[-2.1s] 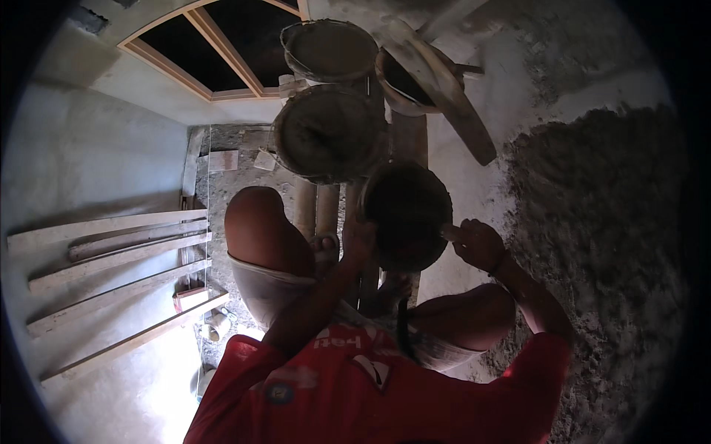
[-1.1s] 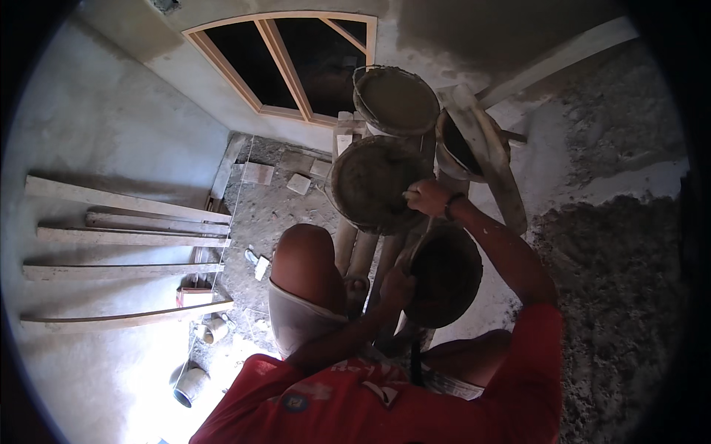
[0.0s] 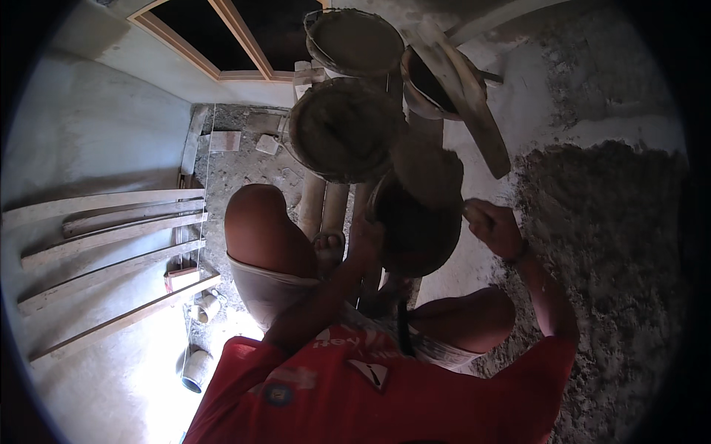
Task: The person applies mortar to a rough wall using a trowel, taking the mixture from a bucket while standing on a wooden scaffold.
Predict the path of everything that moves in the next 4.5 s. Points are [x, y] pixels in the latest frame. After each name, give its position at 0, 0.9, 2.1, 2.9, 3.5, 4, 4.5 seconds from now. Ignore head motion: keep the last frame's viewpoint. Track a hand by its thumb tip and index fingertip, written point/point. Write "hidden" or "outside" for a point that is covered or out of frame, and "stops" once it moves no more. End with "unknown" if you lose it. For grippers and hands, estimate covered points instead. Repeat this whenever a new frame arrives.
wooden-handled mortar trowel: [439, 183] [374, 148] [396, 148] [429, 216] stops
long wooden plastering float: [461, 94] [461, 94] [461, 94] [461, 94] [459, 82] [369, 82] [330, 97]
right hand: [471, 221]/[465, 204] [391, 157]/[396, 155] [433, 182]/[427, 169] [444, 223]/[436, 210] [471, 83]/[478, 76] [364, 56]/[387, 51] [437, 67]/[444, 72]

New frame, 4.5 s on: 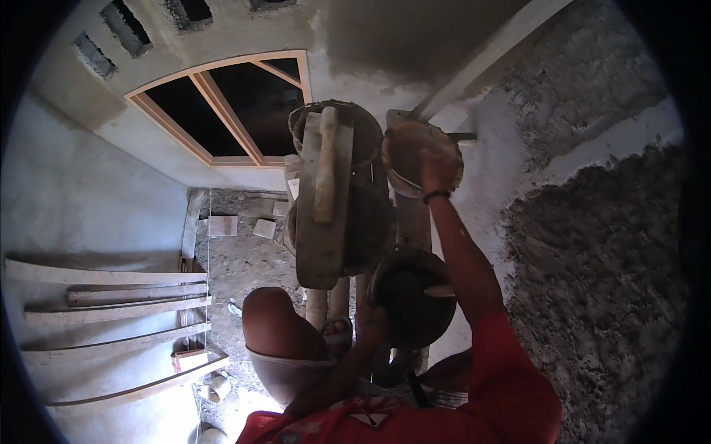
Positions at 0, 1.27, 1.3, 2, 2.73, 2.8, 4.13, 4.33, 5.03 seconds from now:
wooden-handled mortar trowel: [429, 291] [429, 291] [429, 291] [429, 291] [429, 291] [429, 291] [429, 291] [429, 291] [454, 285]
orange water bucket: [421, 159] [475, 194] [478, 197] [488, 267] [481, 271] [479, 267] [426, 164] stops
left hand: [378, 311]/[373, 299] [379, 308]/[373, 296] [378, 309]/[373, 297] [380, 301]/[368, 288] [379, 299]/[371, 286] [378, 300]/[369, 288] [380, 306]/[372, 296] [378, 309]/[373, 298] [393, 310]/[388, 295]
right hand: [422, 149]/[429, 152] [496, 233]/[492, 221] [498, 237]/[495, 224] [514, 301]/[517, 280] [511, 302]/[511, 289] [509, 298]/[508, 283] [448, 187]/[444, 190] [452, 213]/[463, 201] [464, 294]/[463, 284]

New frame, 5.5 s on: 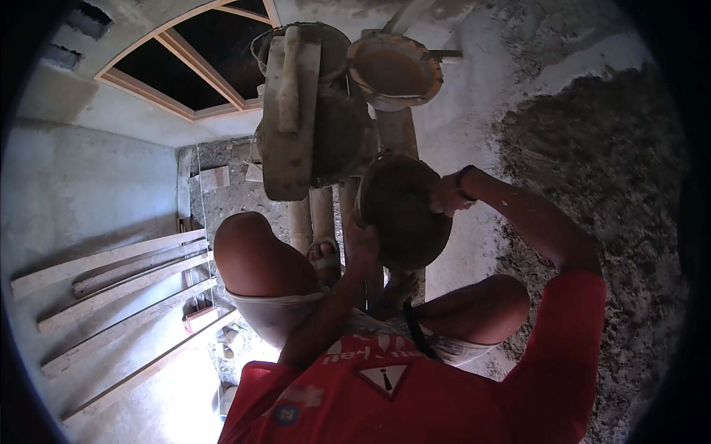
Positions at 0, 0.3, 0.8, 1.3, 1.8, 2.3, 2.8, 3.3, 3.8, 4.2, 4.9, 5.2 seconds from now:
wooden-handled mortar trowel: [428, 204] [433, 224] [422, 243] [440, 225] [425, 235] [437, 195] [429, 223] [421, 229] [436, 202] [407, 198] [425, 194] [422, 198]
left hand: [374, 228]/[361, 213] [375, 232]/[362, 215] [364, 230]/[355, 215] [365, 231]/[357, 217] [363, 230]/[358, 218] [369, 224]/[361, 214] [371, 225]/[364, 212] [370, 227]/[361, 212] [369, 226]/[362, 211] [367, 233]/[359, 220] [388, 179]/[385, 169] [385, 188]/[381, 180]
right hand: [456, 215]/[444, 214] [453, 240]/[439, 232] [429, 260]/[417, 244] [457, 240]/[445, 224] [441, 247]/[433, 242] [449, 211]/[442, 202] [445, 234]/[440, 229] [436, 239]/[432, 232] [448, 212]/[444, 204] [417, 213]/[422, 210] [432, 208]/[425, 199] [415, 225]/[416, 220]

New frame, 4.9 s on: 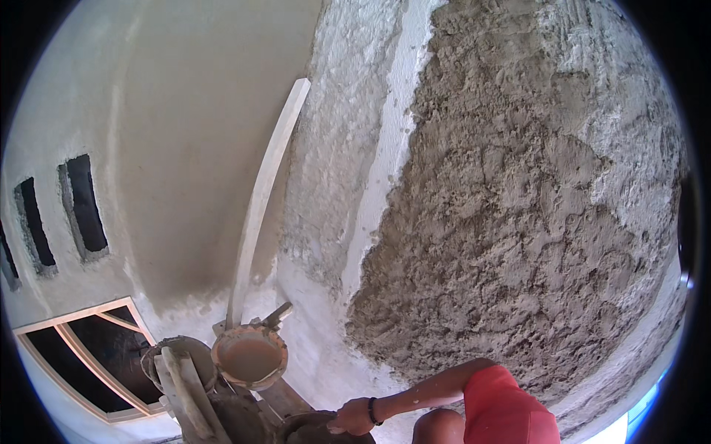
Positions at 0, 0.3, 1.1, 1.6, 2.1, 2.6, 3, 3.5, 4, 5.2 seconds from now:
wooden-handled mortar trowel: [330, 427] [331, 431] [335, 443] [326, 419] [344, 441] [335, 425] [340, 442] outside [335, 440] [331, 428]
left hand: [303, 433]/[295, 429] [306, 441]/[299, 437] outside outside outside outside outside stops
right hand: [343, 431]/[334, 429] outside outside/[342, 439] [339, 421]/[342, 418] [361, 442]/[363, 442] [343, 431]/[338, 427] [357, 442]/[357, 439] outside [353, 440]/[355, 438] [348, 430]/[348, 429]

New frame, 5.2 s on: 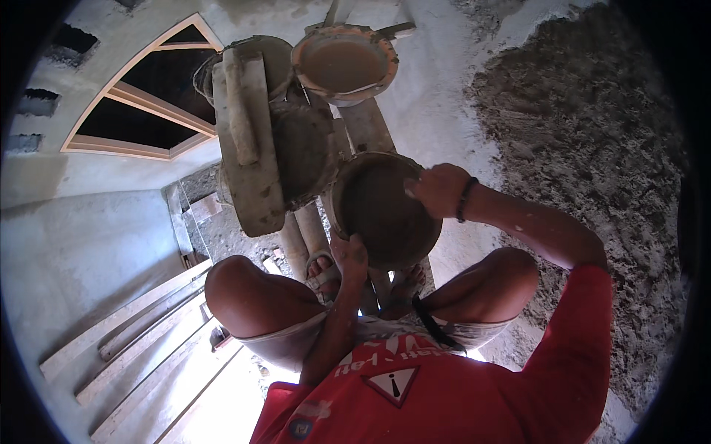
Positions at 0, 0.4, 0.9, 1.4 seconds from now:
wooden-handled mortar trowel: [407, 189] [403, 228] [386, 200] [406, 210]
right hand: [424, 202]/[424, 200] [420, 234]/[421, 232] [407, 205]/[407, 197] [421, 212]/[418, 211]

